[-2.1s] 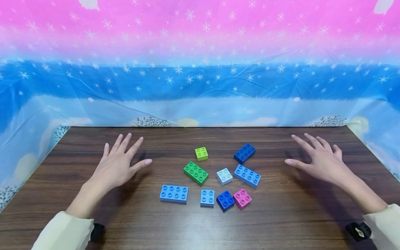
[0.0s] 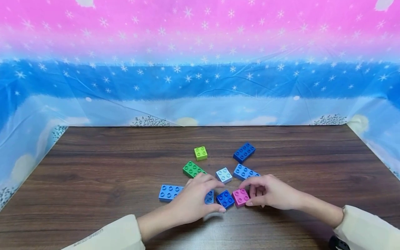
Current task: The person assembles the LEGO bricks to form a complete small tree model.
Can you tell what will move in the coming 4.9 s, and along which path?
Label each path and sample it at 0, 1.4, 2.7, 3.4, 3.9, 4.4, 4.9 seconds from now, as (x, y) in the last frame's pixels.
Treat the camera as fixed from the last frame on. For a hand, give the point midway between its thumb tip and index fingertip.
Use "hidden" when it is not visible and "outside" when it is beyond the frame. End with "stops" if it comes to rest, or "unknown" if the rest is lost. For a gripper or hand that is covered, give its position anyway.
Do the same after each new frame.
dark blue square brick: (225, 200) (227, 193) (241, 191) stops
left hand: (220, 194) (221, 189) (235, 187) stops

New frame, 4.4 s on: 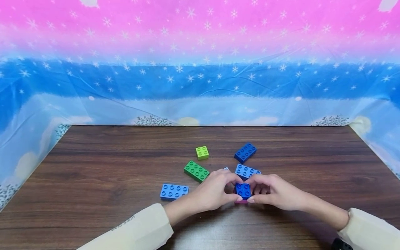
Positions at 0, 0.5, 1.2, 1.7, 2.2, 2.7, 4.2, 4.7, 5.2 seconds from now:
light blue square brick: (210, 198) (210, 198) (210, 198) (208, 198) (208, 197) (227, 185) (244, 187) stops
left hand: (237, 188) (237, 188) (224, 184) (204, 191) (203, 193) (220, 181) (236, 185) stops

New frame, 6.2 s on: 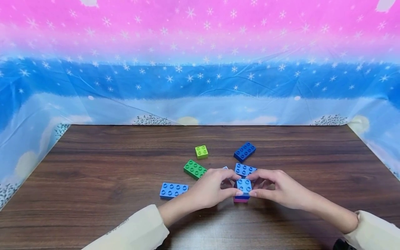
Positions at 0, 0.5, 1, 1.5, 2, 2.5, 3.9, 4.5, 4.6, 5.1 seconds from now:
long light blue brick: (246, 170) (246, 170) (246, 170) (247, 172) (257, 169) (259, 179) (259, 183) stops
left hand: (236, 182) (236, 183) (236, 182) (236, 182) (236, 183) (236, 182) (236, 183) (245, 179) stops
right hand: (242, 184) (243, 182) (244, 169) (242, 171) (250, 168) (253, 178) (253, 182) stops

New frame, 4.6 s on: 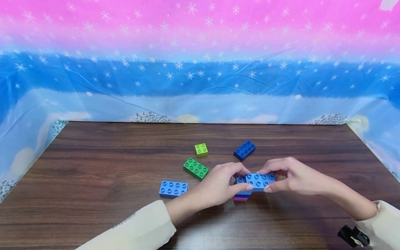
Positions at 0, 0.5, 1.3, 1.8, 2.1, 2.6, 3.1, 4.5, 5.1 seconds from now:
long light blue brick: (173, 189) (173, 189) (173, 189) (173, 189) (174, 191) (182, 186) (226, 180) (231, 181) (230, 180)
left hand: (245, 178) (245, 179) (220, 178) (179, 184) (174, 188) (182, 184) (223, 177) (229, 180) (229, 180)
right hand: (254, 181) (254, 181) (253, 181) (253, 181) (253, 181) (253, 182) (253, 181) (238, 178) (238, 179)

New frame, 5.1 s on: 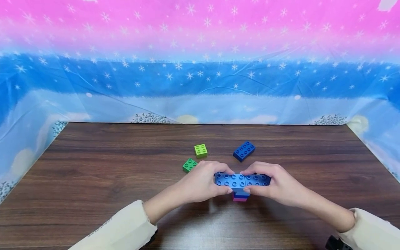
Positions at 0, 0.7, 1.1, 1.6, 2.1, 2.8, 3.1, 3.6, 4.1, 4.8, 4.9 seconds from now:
long green brick: (189, 165) (189, 165) (189, 165) (189, 165) (196, 171) (196, 170) (202, 156) (235, 170) (242, 172) (241, 176) (240, 177)
left hand: (228, 180) (228, 180) (228, 181) (209, 167) (186, 164) (187, 165) (191, 155) (221, 168) (227, 170) (226, 173) (225, 174)

